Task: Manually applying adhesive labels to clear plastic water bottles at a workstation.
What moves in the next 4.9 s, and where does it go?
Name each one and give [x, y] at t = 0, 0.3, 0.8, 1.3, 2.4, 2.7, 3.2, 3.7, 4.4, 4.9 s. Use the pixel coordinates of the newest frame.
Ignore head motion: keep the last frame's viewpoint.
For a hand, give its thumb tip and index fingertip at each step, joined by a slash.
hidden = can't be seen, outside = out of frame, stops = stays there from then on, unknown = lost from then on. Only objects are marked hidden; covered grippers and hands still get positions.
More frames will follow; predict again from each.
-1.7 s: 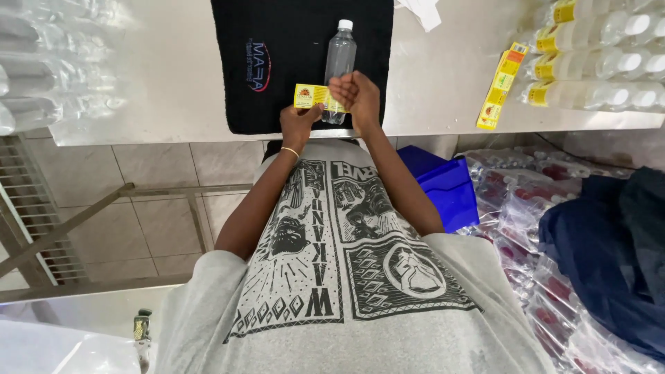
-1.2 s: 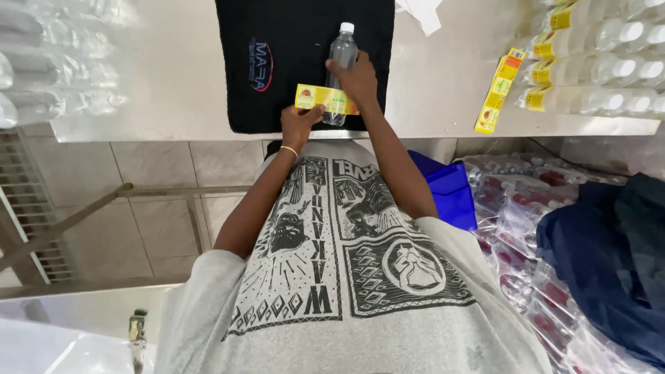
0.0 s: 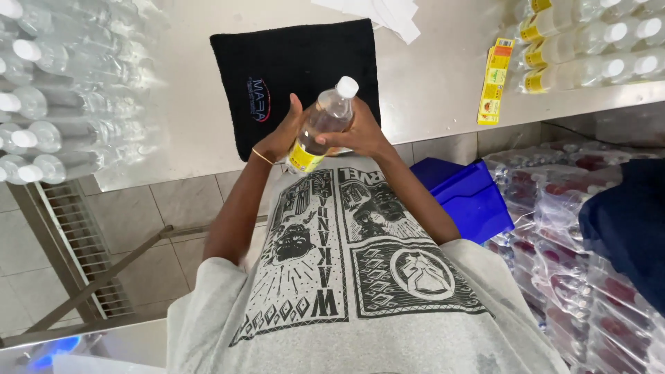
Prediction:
clear plastic water bottle: [324, 123] [311, 102] [292, 108] [325, 134] outside outside outside hidden hidden hidden
yellow adhesive label: [304, 157] [323, 142] [326, 92] [355, 148] outside outside outside hidden hidden hidden
clear plastic water bottle: hidden hidden hidden hidden hidden hidden hidden outside [360, 38] [361, 79]
left hand: [292, 99]/[333, 94] [328, 100]/[309, 74] [268, 91]/[268, 89] [355, 148]/[333, 105] [358, 101]/[351, 84] [307, 96]/[303, 90] outside outside [359, 37]/[361, 27] [359, 45]/[366, 23]
right hand: [314, 146]/[321, 111] [305, 120]/[314, 71] [312, 128]/[313, 104] [322, 163]/[329, 117] outside outside outside [421, 102]/[419, 98] [397, 109]/[395, 104] [353, 93]/[361, 67]

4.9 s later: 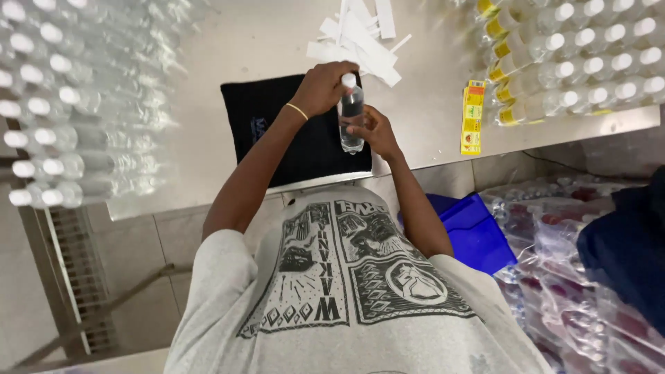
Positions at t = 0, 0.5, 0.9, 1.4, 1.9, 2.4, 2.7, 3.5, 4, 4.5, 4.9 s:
clear plastic water bottle: [351, 114] [311, 122] [277, 128] [337, 106] [325, 126] stops
yellow adhesive label: hidden hidden hidden hidden [474, 113] [477, 105] [480, 108] [283, 102] [274, 112] [271, 117] [276, 119]
left hand: [349, 86]/[354, 69] [290, 134]/[278, 127] [271, 135]/[254, 125] [308, 139]/[299, 127] [327, 147]/[308, 127] [321, 151]/[299, 136] [314, 153]/[295, 141] [311, 129]/[316, 135] [322, 132]/[318, 126] [317, 138]/[315, 134] [317, 144]/[312, 146]
right hand: [345, 127]/[352, 105] [307, 143]/[307, 133] [311, 147]/[314, 138] [322, 121]/[349, 109] [409, 125]/[428, 117] [468, 132]/[488, 130] [481, 130]/[489, 130] [317, 140]/[329, 127] [320, 138]/[330, 123] [333, 137]/[329, 134] [327, 137]/[324, 134]

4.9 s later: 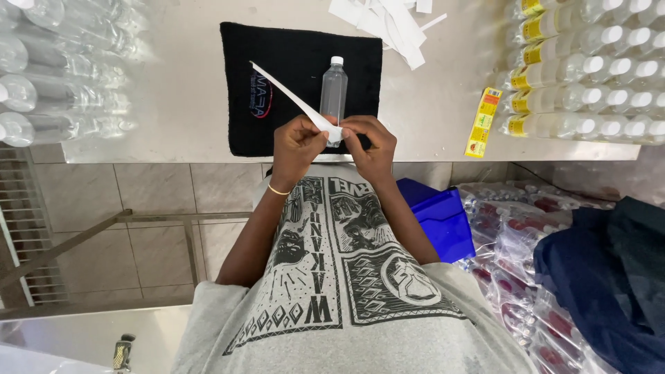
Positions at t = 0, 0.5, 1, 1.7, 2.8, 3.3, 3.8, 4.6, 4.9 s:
yellow adhesive label: [296, 101] [311, 111] [303, 76] [374, 95] [412, 135] [341, 96] [332, 116] stops
white label backing strip: [332, 133] [395, 10] [395, 23] [395, 23] [395, 23] [395, 23] hidden hidden hidden
left hand: [330, 131]/[324, 132] [300, 146]/[296, 145] [302, 107]/[303, 104] [337, 130]/[341, 120] [390, 132]/[407, 115] [328, 95]/[331, 93] [322, 121]/[319, 121] [319, 130]/[314, 128] [319, 130]/[315, 129]
right hand: [344, 126]/[341, 122] [431, 35]/[424, 34] [359, 83]/[347, 83] [341, 128]/[342, 129] [394, 159]/[393, 146] [380, 125]/[383, 105] [355, 124]/[355, 120] [347, 123]/[348, 126] [348, 123]/[349, 127]

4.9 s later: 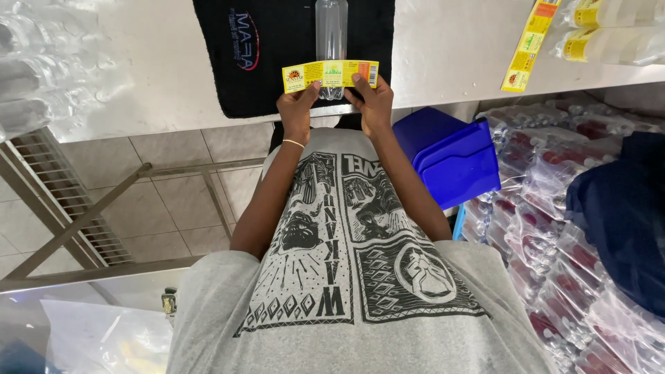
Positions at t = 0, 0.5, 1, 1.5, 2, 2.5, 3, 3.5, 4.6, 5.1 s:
clear plastic water bottle: [331, 42] [331, 42] [331, 42] [331, 42] [331, 42] [329, 40] [339, 41] [343, 102] [328, 81] [408, 113]
yellow adhesive label: [331, 74] [333, 75] [332, 75] [332, 76] [329, 76] [324, 70] [307, 54] [319, 144] [354, 113] [405, 141]
left hand: [320, 80]/[315, 78] [320, 81]/[315, 78] [320, 82]/[314, 80] [323, 82]/[316, 80] [325, 83]/[320, 79] [320, 80]/[315, 76] [355, 103]/[319, 63] [303, 70]/[356, 46] [356, 88]/[325, 44] [432, 148]/[454, 94]
right hand: [353, 72]/[356, 74] [354, 72]/[356, 75] [353, 72]/[356, 76] [387, 68]/[391, 67] [347, 62]/[339, 72] [312, 23]/[346, 7] [346, 19]/[351, 18] [330, 107]/[348, 66] [322, 117]/[348, 63] [377, 149]/[381, 102]

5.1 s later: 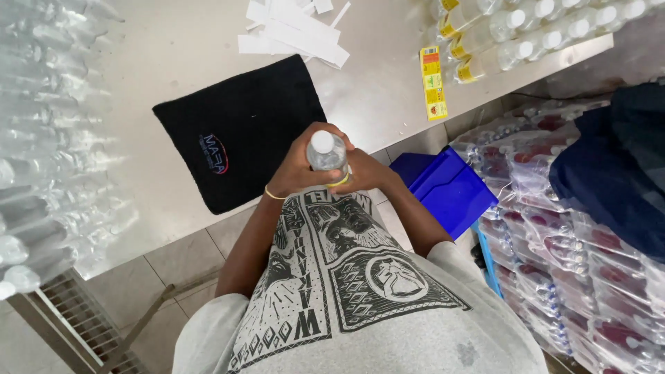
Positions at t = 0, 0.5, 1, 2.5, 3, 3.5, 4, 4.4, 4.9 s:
clear plastic water bottle: [328, 159] [377, 57] outside hidden hidden hidden hidden hidden hidden
yellow adhesive label: [338, 181] [364, 68] outside hidden hidden hidden hidden hidden hidden
clear plastic water bottle: hidden hidden hidden hidden hidden [109, 6] [287, 59] [292, 59] [287, 99]
left hand: [347, 177]/[346, 134] [350, 111]/[333, 79] [279, 127]/[262, 114] [249, 139]/[241, 135] unknown
right hand: [327, 196]/[317, 160] [353, 66]/[378, 57] outside outside [412, 108]/[414, 106] [403, 136]/[401, 135] [350, 93]/[350, 94] [328, 99]/[329, 96] [286, 99]/[309, 101]

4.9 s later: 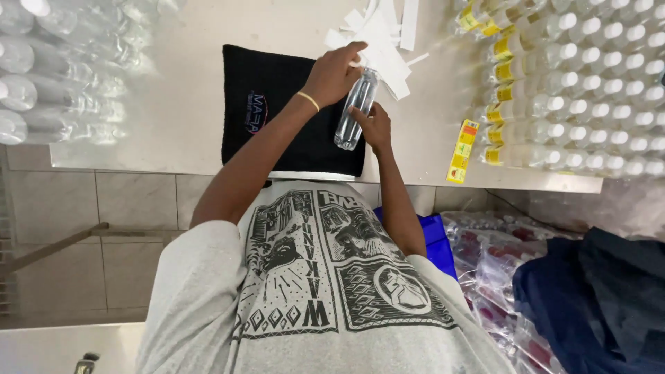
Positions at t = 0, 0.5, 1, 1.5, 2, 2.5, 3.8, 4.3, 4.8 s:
clear plastic water bottle: [356, 106] [285, 113] [316, 116] [333, 118] stops
yellow adhesive label: hidden [466, 148] [466, 148] [466, 148] [464, 140] [469, 145] [300, 97] [291, 98] [308, 130]
white label backing strip: hidden hidden hidden hidden hidden hidden hidden [331, 134] [349, 101]
left hand: [360, 68]/[366, 45] [270, 114]/[258, 107] [273, 112]/[266, 92] [308, 137]/[301, 122] [321, 143]/[305, 120] [310, 144]/[294, 126] [326, 134]/[325, 132] [323, 130]/[323, 122] [307, 146]/[305, 146]
right hand: [351, 106]/[368, 118] [302, 134]/[294, 128] [321, 108]/[340, 97] [316, 119]/[345, 103] [448, 162]/[468, 165] [470, 161]/[471, 163] [328, 133]/[343, 121] [343, 132]/[339, 129] [385, 81]/[381, 86]

